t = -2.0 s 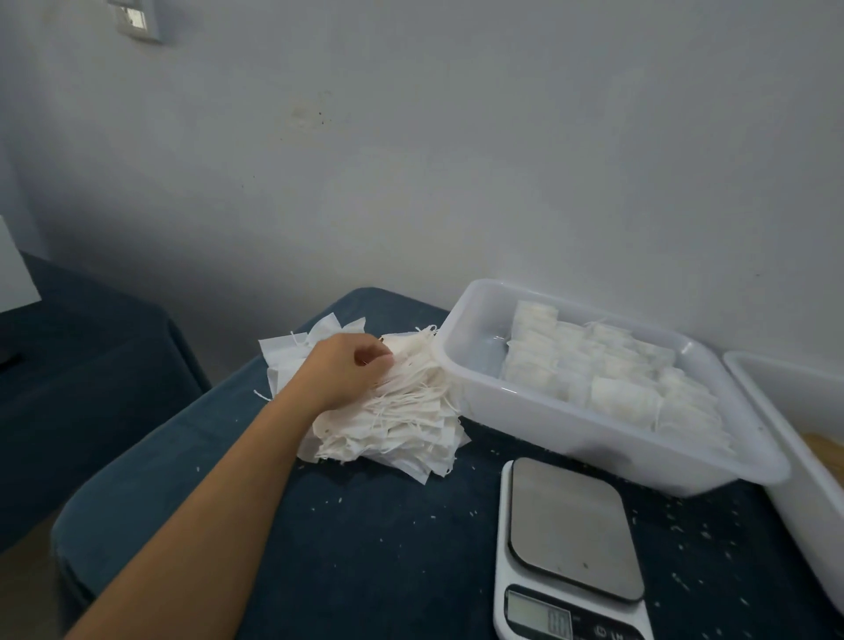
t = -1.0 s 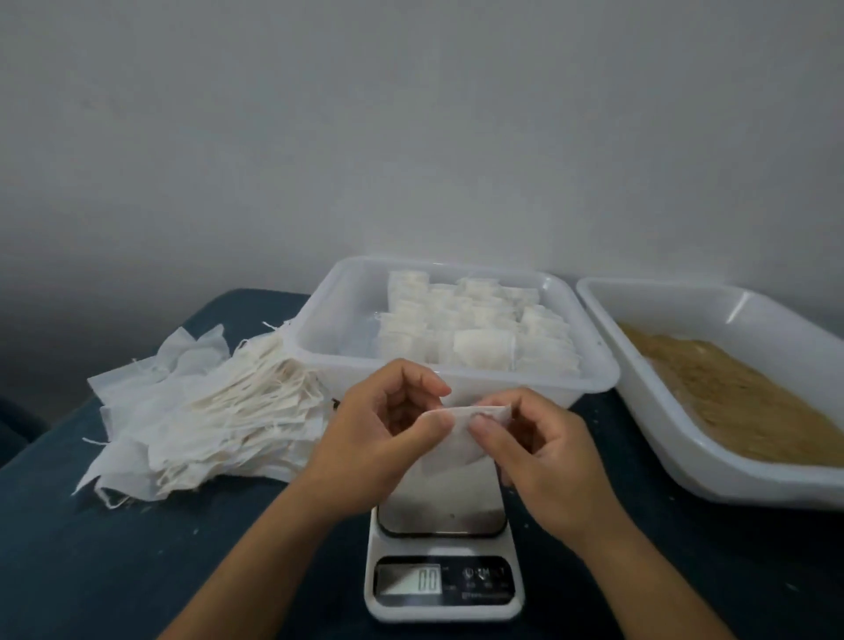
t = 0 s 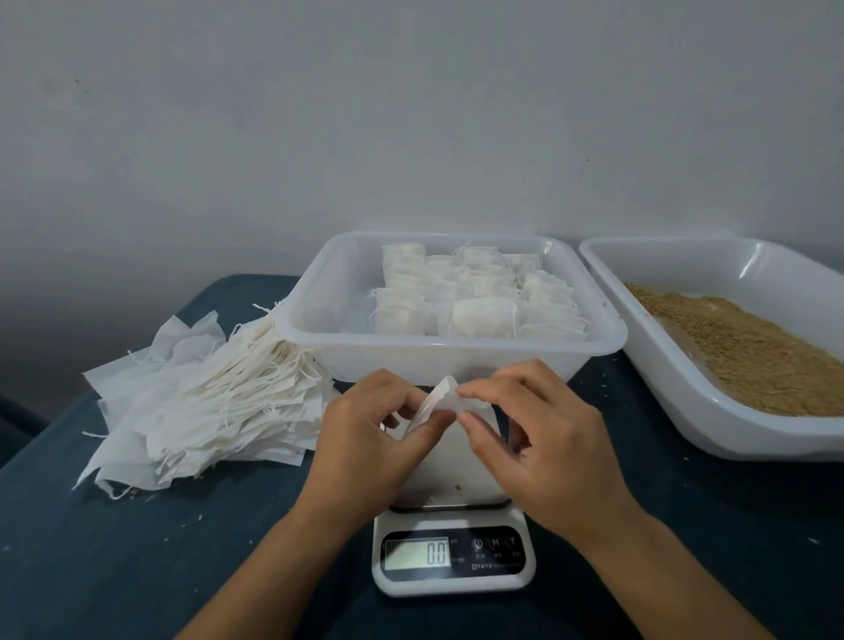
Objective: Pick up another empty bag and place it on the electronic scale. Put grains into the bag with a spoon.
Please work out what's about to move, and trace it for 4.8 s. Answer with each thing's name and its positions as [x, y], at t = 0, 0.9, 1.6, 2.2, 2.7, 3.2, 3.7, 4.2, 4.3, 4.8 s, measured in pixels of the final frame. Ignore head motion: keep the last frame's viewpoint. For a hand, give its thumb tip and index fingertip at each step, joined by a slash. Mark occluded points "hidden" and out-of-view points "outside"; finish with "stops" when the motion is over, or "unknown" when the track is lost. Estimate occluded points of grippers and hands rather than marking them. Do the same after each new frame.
white drawstring filter bag: [446, 416] [452, 423] [467, 433] [451, 408] [452, 411] [449, 407] [450, 405] [446, 399] [442, 395] [430, 385]
clear plastic scoop: [683, 346] [683, 346] [683, 346] [683, 346] [702, 337] [681, 308] [665, 287] [699, 211] [664, 215] [437, 381]
left hand: [451, 409]/[438, 421] [471, 434]/[455, 406] [501, 461]/[513, 428] [481, 420]/[460, 394] [482, 422]/[464, 399] [477, 415]/[458, 396] [480, 415]/[464, 392] [480, 406]/[458, 391] [471, 405]/[451, 391] [452, 400]/[433, 385]
right hand: [470, 408]/[466, 386] [473, 415]/[478, 426] [478, 444]/[477, 447] [699, 345]/[721, 323] [706, 344]/[733, 345] [675, 317]/[703, 327] [664, 305]/[668, 315] [722, 263]/[713, 256] [701, 269]/[701, 256] [644, 393]/[620, 352]

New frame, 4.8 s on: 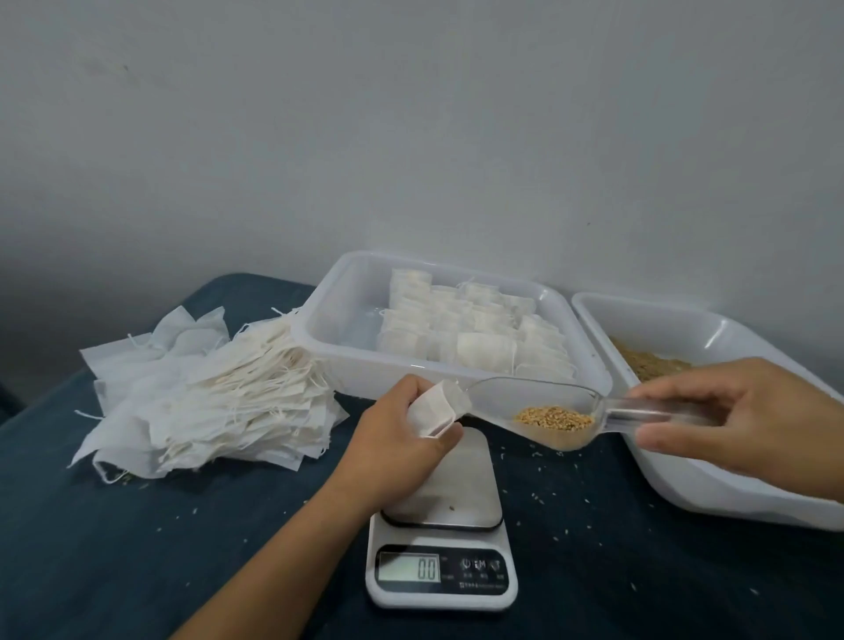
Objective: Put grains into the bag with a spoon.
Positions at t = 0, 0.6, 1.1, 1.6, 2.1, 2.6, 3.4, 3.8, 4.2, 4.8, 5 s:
white drawstring filter bag: [438, 409] [449, 427] [449, 419] [432, 398] [454, 453] [464, 436] [468, 443] [468, 443] [470, 444] [437, 411] [433, 410]
clear plastic scoop: [561, 413] [520, 409] [509, 396] [576, 337] [488, 332] [560, 321] [791, 462] [740, 445] [752, 413] [601, 397] [581, 434]
left hand: [457, 425]/[441, 409] [472, 440]/[456, 419] [469, 434]/[450, 420] [471, 417]/[477, 399] [499, 432]/[519, 432] [506, 475]/[515, 447] [499, 463]/[485, 449] [503, 466]/[490, 437] [508, 466]/[487, 446] [460, 434]/[451, 425] [452, 429]/[442, 414]
right hand: [639, 440]/[619, 403] [607, 407]/[565, 357] [594, 378]/[554, 325] [628, 385]/[620, 382] [478, 422]/[506, 421] [522, 412]/[547, 411] [814, 454]/[835, 452] [710, 440]/[742, 457] [734, 415]/[770, 449] [626, 425]/[610, 399] [616, 452]/[594, 425]

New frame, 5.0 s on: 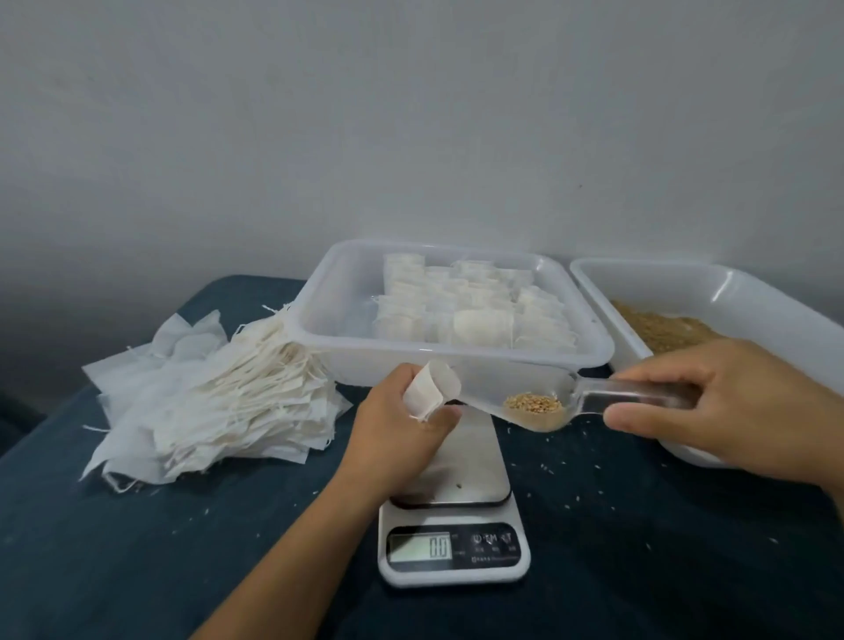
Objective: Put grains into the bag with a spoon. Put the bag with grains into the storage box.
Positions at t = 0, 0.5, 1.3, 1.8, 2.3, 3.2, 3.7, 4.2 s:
white drawstring filter bag: [431, 391] [445, 408] [432, 386] [445, 425] [483, 398] [476, 384] [464, 390] [455, 432]
clear plastic scoop: [541, 396] [527, 389] [537, 368] [439, 298] [511, 255] [530, 263] [518, 270] [465, 315]
left hand: [452, 408]/[441, 394] [460, 419]/[450, 398] [465, 406]/[457, 390] [485, 437]/[502, 408] [492, 409]/[497, 385] [449, 375]/[446, 376] [441, 368]/[441, 373] [435, 414]/[429, 414]
right hand: [612, 414]/[589, 390] [585, 402]/[560, 354] [607, 427]/[596, 402] [464, 393]/[485, 386] [496, 360]/[522, 364] [507, 361]/[540, 365] [499, 366]/[527, 371] [482, 404]/[508, 408]

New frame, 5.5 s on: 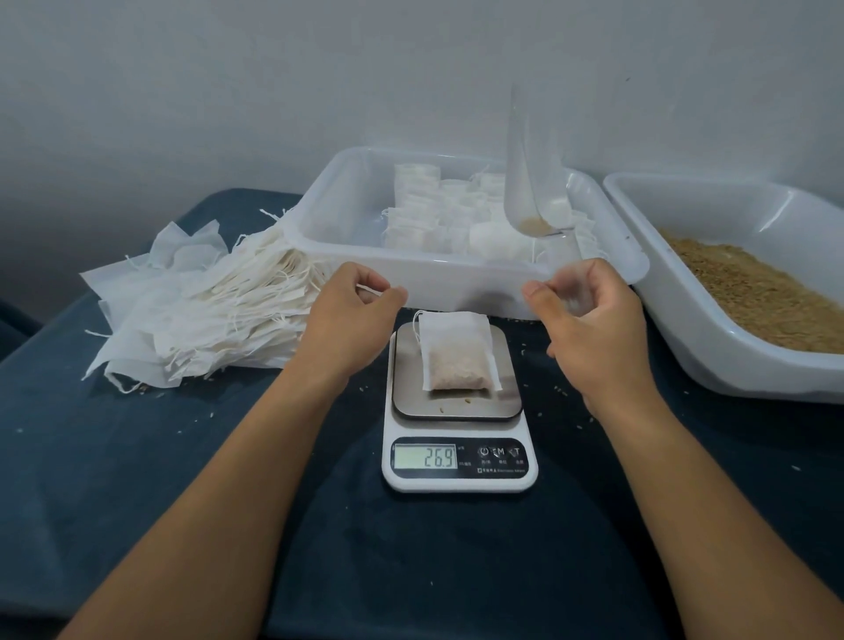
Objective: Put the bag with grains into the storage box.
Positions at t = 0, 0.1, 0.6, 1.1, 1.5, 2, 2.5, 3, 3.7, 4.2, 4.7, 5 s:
white drawstring filter bag: [458, 352] [458, 352] [461, 351] [462, 339] [461, 336] [457, 334] [477, 279] [585, 191] [714, 183] [731, 185] stops
clear plastic scoop: [538, 189] [541, 186] [493, 213] [450, 195] [436, 200] [417, 209] [432, 134] outside [843, 65] outside stops
left hand: [396, 283]/[385, 287] [404, 289]/[390, 290] [437, 313]/[426, 293] [444, 302]/[433, 282] [442, 303]/[432, 282] [449, 303]/[434, 285] [460, 274]/[438, 258] [582, 203]/[577, 213] [708, 201]/[705, 194] [722, 202]/[718, 195] stops
right hand: [529, 279]/[547, 288] [538, 271]/[554, 275] [500, 307]/[523, 304] [479, 288]/[496, 272] [475, 290]/[494, 277] [462, 294]/[480, 283] [477, 251]/[500, 238] [643, 141]/[702, 133] [755, 176]/[769, 168] [760, 182]/[793, 179] stops

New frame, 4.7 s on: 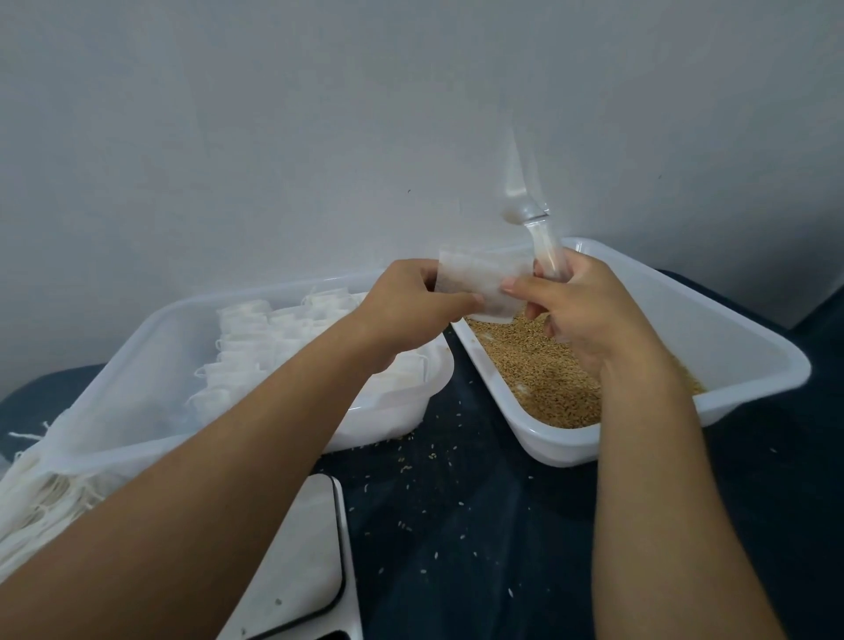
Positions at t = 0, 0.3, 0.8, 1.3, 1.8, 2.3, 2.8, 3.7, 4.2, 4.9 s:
white drawstring filter bag: [483, 284] [484, 283] [478, 286] [386, 313] [262, 347] [217, 416] [269, 510] [270, 528] stops
clear plastic scoop: [524, 189] [526, 190] [522, 178] [369, 123] [236, 188] [154, 258] [227, 377] [285, 372] [285, 369] [532, 329]
left hand: [477, 298]/[476, 290] [476, 298]/[476, 290] [475, 309]/[471, 300] [419, 358]/[410, 335] [304, 391]/[294, 358] [175, 423]/[201, 414] [217, 520]/[217, 530] [168, 481]/[169, 494] [175, 486]/[179, 491] [233, 496]/[226, 466]
right hand: [498, 280]/[520, 273] [499, 281]/[519, 275] [500, 276]/[518, 271] [390, 253]/[423, 252] [251, 332]/[288, 316] [205, 376]/[240, 374] [264, 469]/[295, 467] [313, 442]/[341, 425] [314, 442]/[340, 415] [547, 352]/[564, 351]

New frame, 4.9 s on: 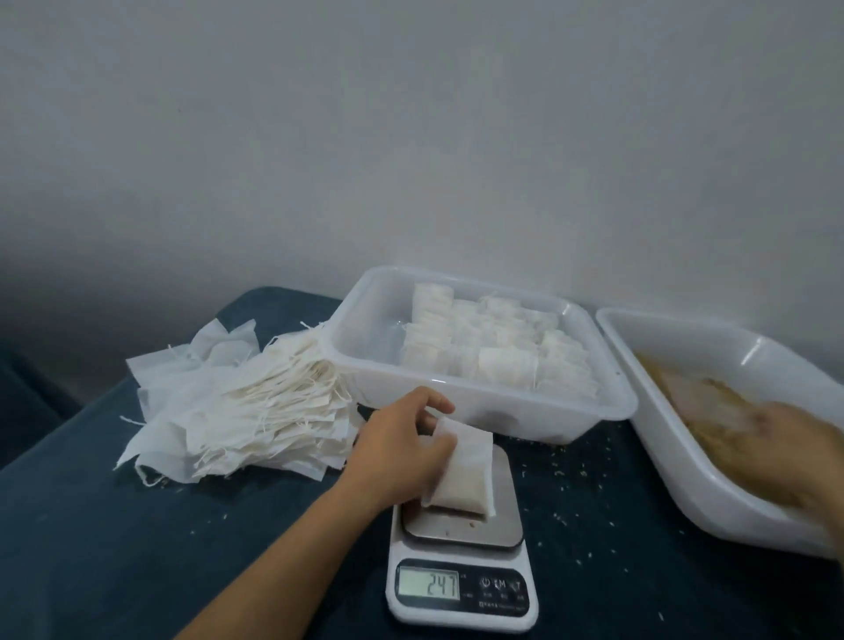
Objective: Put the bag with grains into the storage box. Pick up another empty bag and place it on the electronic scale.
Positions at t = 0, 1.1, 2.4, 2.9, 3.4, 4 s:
white drawstring filter bag: [460, 468] [445, 355] hidden hidden hidden hidden
clear plastic scoop: [705, 402] [687, 420] hidden hidden hidden hidden
white drawstring filter bag: hidden hidden hidden [230, 392] [230, 372] [235, 389]
left hand: [452, 433]/[454, 408] [438, 333]/[445, 335] [383, 444]/[383, 403] unknown
right hand: [720, 429]/[733, 435] [697, 440]/[720, 414] [271, 388]/[271, 371] [258, 374]/[255, 383] [256, 348]/[258, 365] [270, 365]/[267, 373]

